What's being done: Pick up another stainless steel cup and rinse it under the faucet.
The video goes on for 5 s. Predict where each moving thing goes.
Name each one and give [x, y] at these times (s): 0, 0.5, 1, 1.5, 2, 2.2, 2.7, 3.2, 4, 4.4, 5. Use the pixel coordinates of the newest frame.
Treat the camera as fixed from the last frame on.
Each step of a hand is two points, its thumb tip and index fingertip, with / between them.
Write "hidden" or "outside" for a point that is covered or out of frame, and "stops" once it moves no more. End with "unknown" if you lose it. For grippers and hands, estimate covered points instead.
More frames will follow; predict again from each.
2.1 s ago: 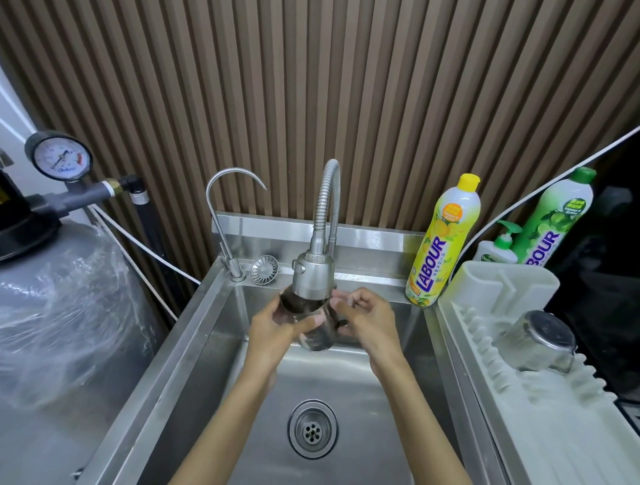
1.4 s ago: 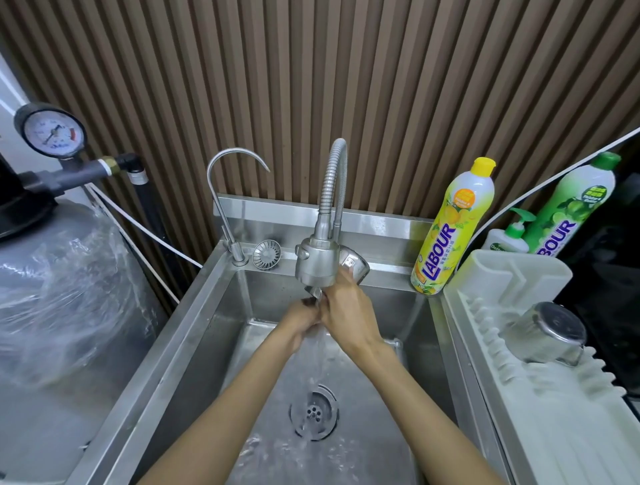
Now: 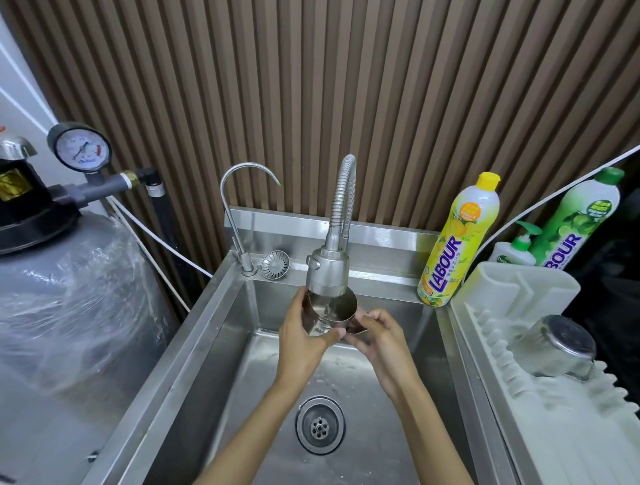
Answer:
stainless steel cup with handle: [332, 312] [333, 311] [326, 330] [330, 304] [337, 309] [326, 305] [346, 312] [328, 334] [346, 332] [331, 303] [329, 302]
left hand: [348, 334]/[317, 289] [354, 337]/[324, 301] [358, 329]/[312, 290] [348, 320]/[315, 269] [363, 330]/[335, 300] [351, 321]/[314, 270] [363, 327]/[340, 309] [355, 322]/[315, 295] [364, 328]/[336, 308] [348, 322]/[316, 280] [354, 321]/[323, 280]
right hand: [354, 314]/[367, 325] [360, 306]/[369, 312] [356, 304]/[361, 317] [353, 302]/[363, 310] [363, 301]/[371, 305] [352, 302]/[362, 311] [363, 296]/[372, 302] [355, 309]/[359, 318] [367, 302]/[375, 313] [355, 303]/[363, 311] [354, 294]/[366, 300]

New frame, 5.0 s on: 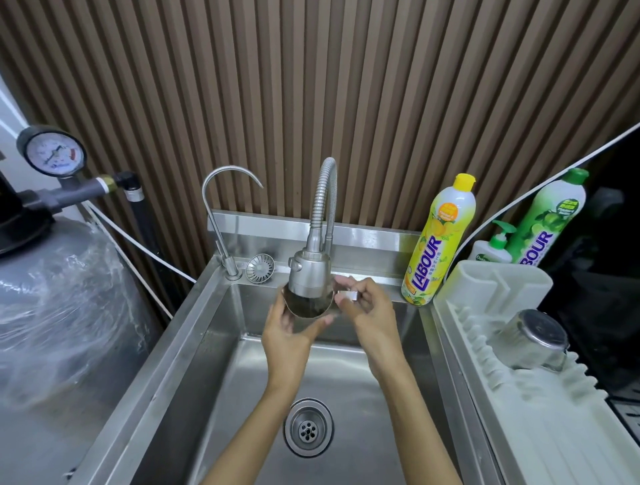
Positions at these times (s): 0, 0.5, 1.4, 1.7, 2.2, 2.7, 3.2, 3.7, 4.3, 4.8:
stainless steel cup with handle: [312, 303] [319, 344] [328, 329] [312, 301] [330, 329] [305, 309] [320, 305] [307, 337] [310, 303] [324, 307]
left hand: [337, 321]/[306, 282] [325, 318]/[309, 326] [330, 327]/[313, 314] [333, 321]/[297, 274] [331, 321]/[317, 317] [332, 321]/[297, 274] [337, 328]/[311, 295] [330, 321]/[304, 308] [333, 319]/[296, 267] [335, 331]/[314, 296]
right hand: [337, 295]/[349, 300] [335, 305]/[349, 323] [340, 299]/[353, 313] [340, 296]/[348, 303] [342, 295]/[354, 307] [330, 308]/[334, 318] [347, 303]/[357, 306] [332, 310]/[339, 320] [334, 304]/[342, 310] [346, 302]/[355, 308]

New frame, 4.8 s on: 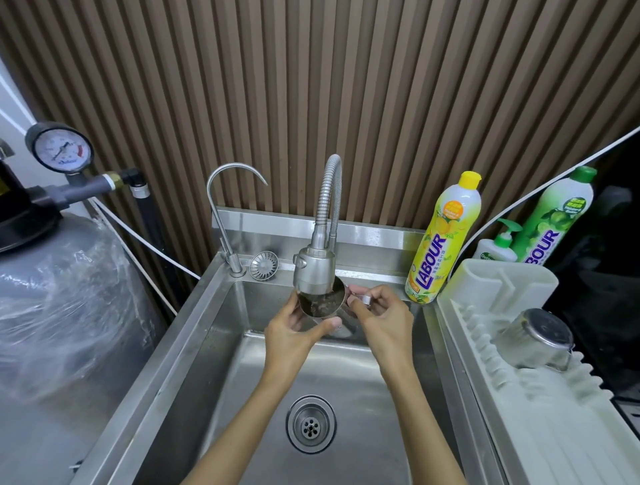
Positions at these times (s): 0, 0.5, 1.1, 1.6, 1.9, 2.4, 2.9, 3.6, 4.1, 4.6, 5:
stainless steel cup with handle: [328, 304] [304, 327] [319, 296] [320, 326] [330, 302] [308, 322] [318, 302] [330, 309] [304, 331] [313, 318] [311, 329]
left hand: [339, 328]/[318, 293] [329, 309]/[295, 292] [340, 313]/[305, 268] [341, 309]/[317, 299] [340, 326]/[324, 293] [339, 313]/[302, 291] [339, 319]/[305, 285] [341, 334]/[327, 306] [316, 326]/[301, 307] [288, 318]/[303, 324] [318, 318]/[323, 315]
right hand: [350, 299]/[359, 305] [329, 303]/[333, 314] [345, 294]/[356, 304] [346, 296]/[352, 313] [352, 295]/[360, 302] [335, 305]/[337, 314] [343, 296]/[352, 303] [347, 301]/[358, 308] [326, 310]/[337, 320] [319, 320]/[305, 314] [310, 340]/[312, 330]

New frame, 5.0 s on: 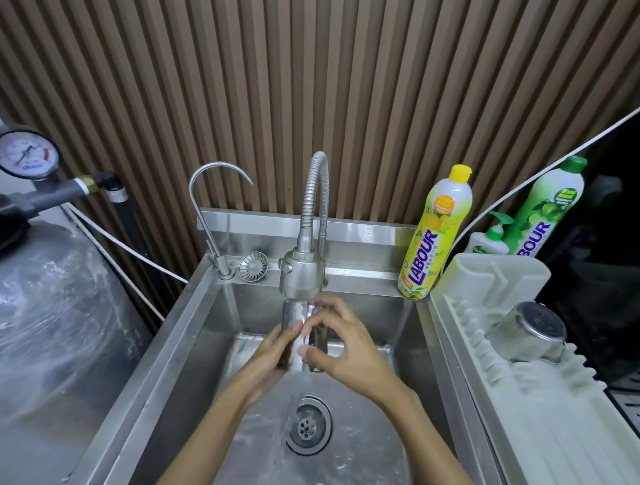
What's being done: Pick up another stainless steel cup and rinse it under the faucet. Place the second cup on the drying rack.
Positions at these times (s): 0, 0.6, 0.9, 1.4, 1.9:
stainless steel cup with handle: [301, 334] [305, 317] [415, 334] [587, 370] [563, 377]
left hand: [309, 322]/[314, 318] [286, 325]/[297, 314] [383, 332]/[392, 327] [573, 359]/[571, 334] [562, 370]/[567, 350]
right hand: [300, 346]/[302, 336] [283, 327]/[311, 278] [394, 323]/[440, 283] [556, 357]/[610, 345] [539, 368]/[584, 353]

